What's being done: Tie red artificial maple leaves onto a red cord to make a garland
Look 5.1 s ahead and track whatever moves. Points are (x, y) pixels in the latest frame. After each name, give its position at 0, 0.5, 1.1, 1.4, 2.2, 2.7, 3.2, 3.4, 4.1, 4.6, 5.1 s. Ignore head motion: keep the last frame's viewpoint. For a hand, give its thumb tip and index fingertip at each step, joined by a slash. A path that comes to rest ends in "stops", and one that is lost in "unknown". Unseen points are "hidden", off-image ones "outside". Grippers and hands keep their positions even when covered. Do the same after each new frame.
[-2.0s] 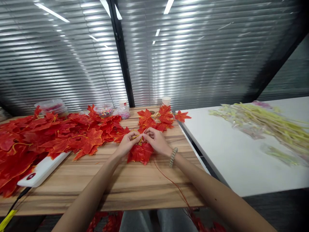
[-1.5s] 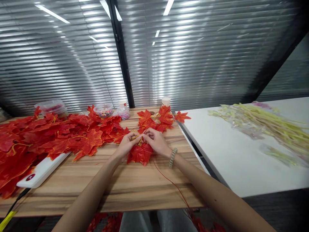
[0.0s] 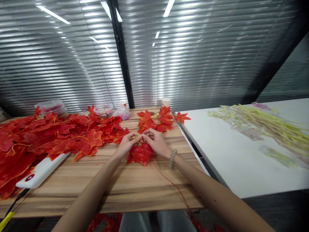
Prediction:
left hand: (143, 137)/(142, 139) (142, 136)/(142, 137) (143, 137)/(141, 139) (142, 137)/(141, 139) (144, 137)/(142, 142) (144, 137)/(143, 142) (145, 138)/(144, 143) (145, 138)/(144, 144) (145, 138)/(144, 145) (145, 139)/(145, 145) (146, 140)/(147, 145)

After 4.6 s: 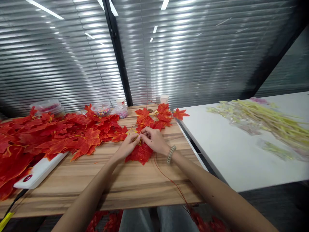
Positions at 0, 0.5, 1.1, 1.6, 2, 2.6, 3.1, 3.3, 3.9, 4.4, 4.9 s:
left hand: (143, 136)/(143, 143) (144, 138)/(145, 143) (143, 137)/(143, 142) (143, 137)/(143, 143) (144, 139)/(144, 144) (144, 140)/(144, 145) (144, 140)/(144, 146) (143, 141)/(143, 146) (141, 142)/(141, 148) (140, 134)/(142, 139) (138, 133)/(138, 139)

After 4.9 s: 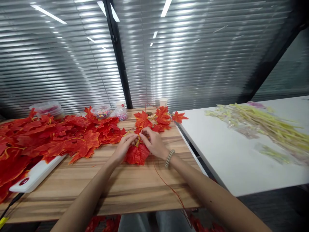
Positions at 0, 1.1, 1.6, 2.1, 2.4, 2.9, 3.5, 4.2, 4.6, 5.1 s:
thin red cord: (158, 175) (157, 175) (159, 174) (156, 177) (156, 177) (155, 178) (153, 179) stops
left hand: (138, 136)/(137, 142) (136, 133)/(137, 133) (135, 134)/(135, 137) (135, 133)/(135, 138) (135, 133)/(136, 138) (135, 133)/(135, 139) (137, 135)/(136, 140) stops
right hand: (141, 135)/(141, 136) (141, 136)/(140, 137) (141, 134)/(141, 134) (138, 140)/(135, 139) (138, 141)/(135, 139) (137, 142)/(134, 140) (136, 144)/(135, 145) stops

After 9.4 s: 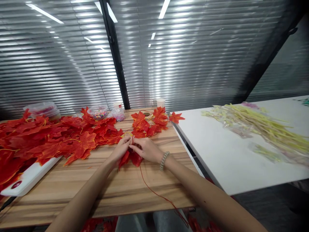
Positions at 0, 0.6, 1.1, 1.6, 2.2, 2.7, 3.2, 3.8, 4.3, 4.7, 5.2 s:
right hand: (131, 147)/(132, 148) (131, 147)/(132, 149) (131, 147)/(132, 149) (131, 147)/(132, 149) (131, 147)/(133, 149) (131, 147)/(133, 149) (131, 148)/(133, 149) (134, 141)/(133, 144) (137, 136)/(136, 138) (137, 135)/(136, 138) (137, 135)/(138, 140)

